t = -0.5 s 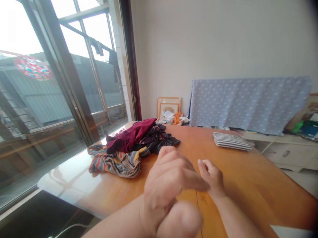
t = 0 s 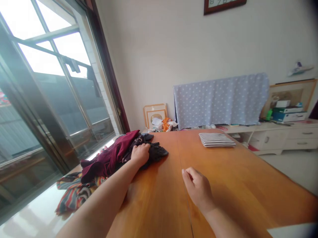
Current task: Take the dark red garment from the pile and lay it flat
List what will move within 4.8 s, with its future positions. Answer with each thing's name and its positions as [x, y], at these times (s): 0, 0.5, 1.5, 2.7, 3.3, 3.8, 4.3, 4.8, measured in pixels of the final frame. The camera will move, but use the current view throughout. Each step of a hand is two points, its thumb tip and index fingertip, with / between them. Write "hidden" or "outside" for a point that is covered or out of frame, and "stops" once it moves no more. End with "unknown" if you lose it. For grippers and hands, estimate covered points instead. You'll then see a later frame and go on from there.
dark red garment: [110, 157] [110, 157] [110, 157] [109, 146] [126, 177] [154, 194] [170, 188] [176, 182]
black garment: [153, 151] [137, 148] [147, 144] [127, 149] [127, 149] [127, 149] [127, 149] [136, 145]
left hand: [150, 151]/[150, 148] [124, 134]/[122, 131] [139, 138]/[133, 137] [100, 139]/[103, 139] [166, 161]/[170, 156] [156, 168]/[155, 162] [167, 166]/[169, 168] [148, 154]/[148, 152]
right hand: [185, 172]/[189, 182] [184, 172]/[189, 182] [181, 174]/[186, 183] [181, 174]/[187, 184] [197, 163]/[193, 169] [178, 176]/[181, 167] [200, 167]/[201, 161] [197, 167]/[199, 162]

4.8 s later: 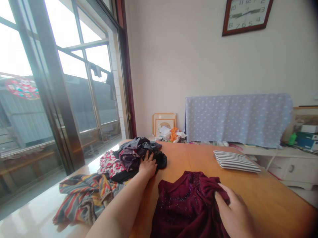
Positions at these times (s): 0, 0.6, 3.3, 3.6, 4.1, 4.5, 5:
dark red garment: [188, 206] [188, 202] [180, 219] [179, 225] [179, 226] [174, 226] [183, 227]
black garment: [149, 155] [146, 149] [141, 154] stops
left hand: [157, 165]/[157, 162] [151, 158]/[151, 155] [149, 176]/[147, 173] [148, 178]/[146, 171] [152, 183]/[152, 177] [150, 183]/[152, 176] [151, 175]/[149, 175]
right hand: [218, 194]/[219, 187] [217, 193]/[217, 185] [220, 193]/[215, 190] [214, 202]/[205, 205] [209, 200]/[202, 200] [199, 215]/[201, 218] [237, 188]/[229, 187]

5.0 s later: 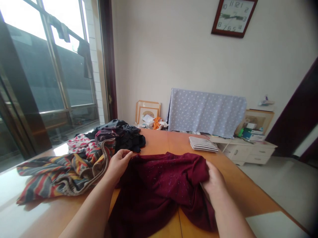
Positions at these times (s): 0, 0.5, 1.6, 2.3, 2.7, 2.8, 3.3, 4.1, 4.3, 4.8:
dark red garment: [160, 188] [157, 194] [159, 179] [158, 185] [158, 179] stops
black garment: [126, 136] [126, 136] [126, 136] [126, 136] [126, 136] [126, 136] [126, 136] [105, 137] [99, 137] [86, 138]
left hand: [135, 153]/[132, 154] [136, 167]/[132, 166] [138, 150]/[134, 138] [142, 166]/[138, 161] [139, 166]/[136, 167] [139, 165]/[136, 167] [135, 153]/[137, 148] unknown
right hand: [201, 159]/[196, 160] [182, 174]/[181, 177] unknown

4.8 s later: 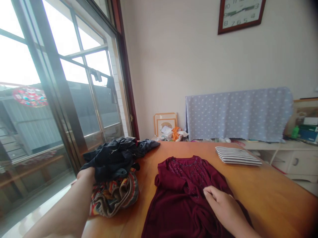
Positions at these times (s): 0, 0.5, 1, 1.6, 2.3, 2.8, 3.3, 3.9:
dark red garment: [186, 197] [186, 197] [186, 197] [186, 197] [188, 205] [185, 203] [184, 198] [181, 195]
black garment: [115, 157] [121, 156] [120, 158] [110, 166] [112, 163] stops
left hand: [99, 156]/[94, 156] [123, 162]/[113, 156] [128, 166]/[117, 158] [119, 184]/[121, 170] [169, 187]/[164, 179] [154, 184]/[156, 179] [174, 198]/[170, 198] [179, 228]/[178, 223]
right hand: [208, 193]/[204, 195] [207, 193]/[204, 195] [208, 193]/[204, 195] [208, 194]/[205, 196] [228, 180]/[224, 177] [228, 183]/[229, 181] [229, 184]/[225, 184] [209, 194]/[222, 210]

